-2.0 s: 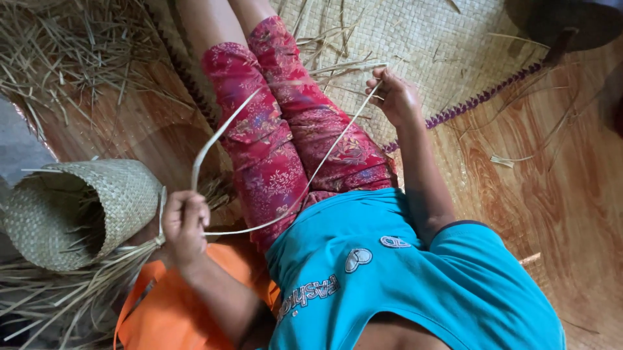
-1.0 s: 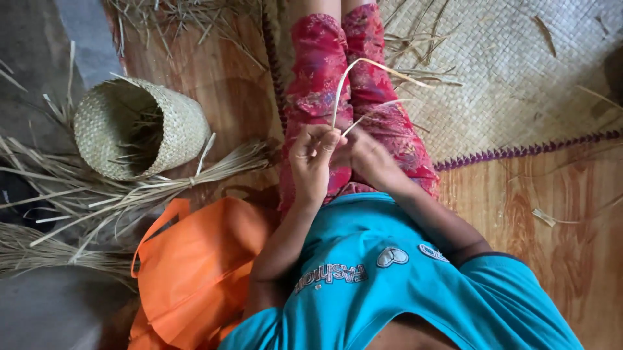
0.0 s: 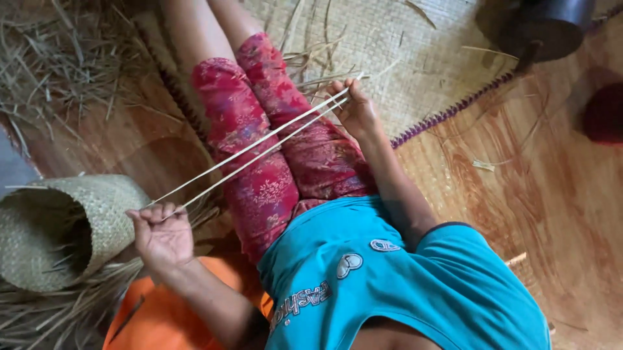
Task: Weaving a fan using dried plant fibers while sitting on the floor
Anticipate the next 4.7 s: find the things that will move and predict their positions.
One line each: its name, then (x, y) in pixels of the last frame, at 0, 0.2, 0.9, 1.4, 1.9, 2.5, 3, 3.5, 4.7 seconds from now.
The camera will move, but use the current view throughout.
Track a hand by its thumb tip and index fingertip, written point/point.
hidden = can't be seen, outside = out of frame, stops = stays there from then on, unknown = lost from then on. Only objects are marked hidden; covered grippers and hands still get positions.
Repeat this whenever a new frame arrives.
long pale dried fiber strip: (248, 149) (247, 150) (271, 141) (310, 128) (265, 161) (255, 154) (306, 123) (315, 128) (240, 159)
left hand: (130, 213)/(147, 215) (128, 213)/(145, 214) (180, 200)/(177, 207) (202, 190)/(205, 185) (250, 168)/(245, 148) (256, 162)/(244, 148) (259, 161)/(255, 160) (265, 167)/(259, 166) (244, 187)/(258, 187)
right hand: (357, 80)/(349, 81) (358, 81)/(349, 81) (374, 75)/(367, 73) (438, 53)/(430, 54) (269, 145)/(262, 132) (259, 156)/(255, 151) (254, 155)/(260, 153) (268, 162)/(274, 161) (256, 232)/(250, 240)

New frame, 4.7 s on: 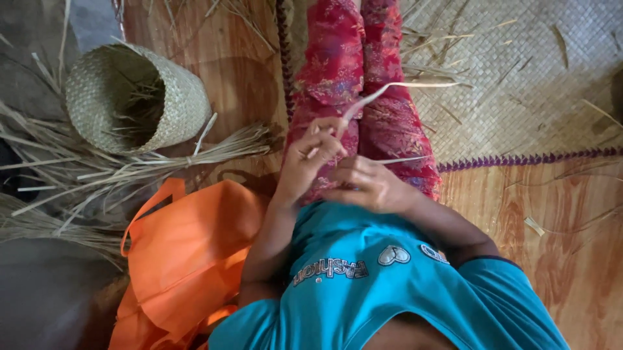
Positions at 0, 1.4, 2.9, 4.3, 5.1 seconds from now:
long pale dried fiber strip: (350, 114) (382, 110) (382, 111) (369, 128) (359, 95)
left hand: (336, 142)/(345, 149) (355, 135)/(350, 141) (332, 125)/(328, 128) (325, 127)/(314, 128) (323, 122)/(314, 121)
right hand: (334, 189)/(323, 194) (391, 101)/(386, 99) (454, 89)/(449, 86) (407, 126)/(407, 126) (437, 105)/(439, 109)

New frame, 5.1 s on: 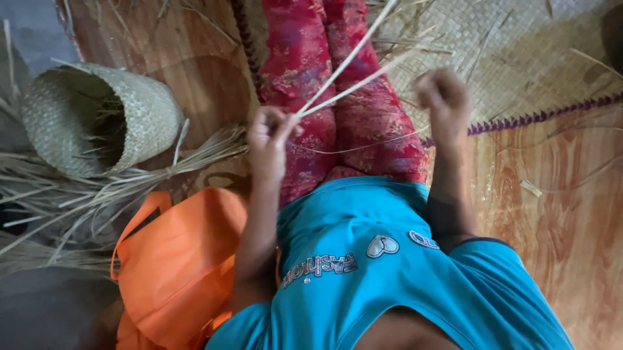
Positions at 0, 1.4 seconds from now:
long pale dried fiber strip: (329, 84) (292, 97)
left hand: (294, 118)/(284, 118) (311, 106)/(315, 102)
right hand: (414, 84)/(416, 88) (382, 121)/(380, 117)

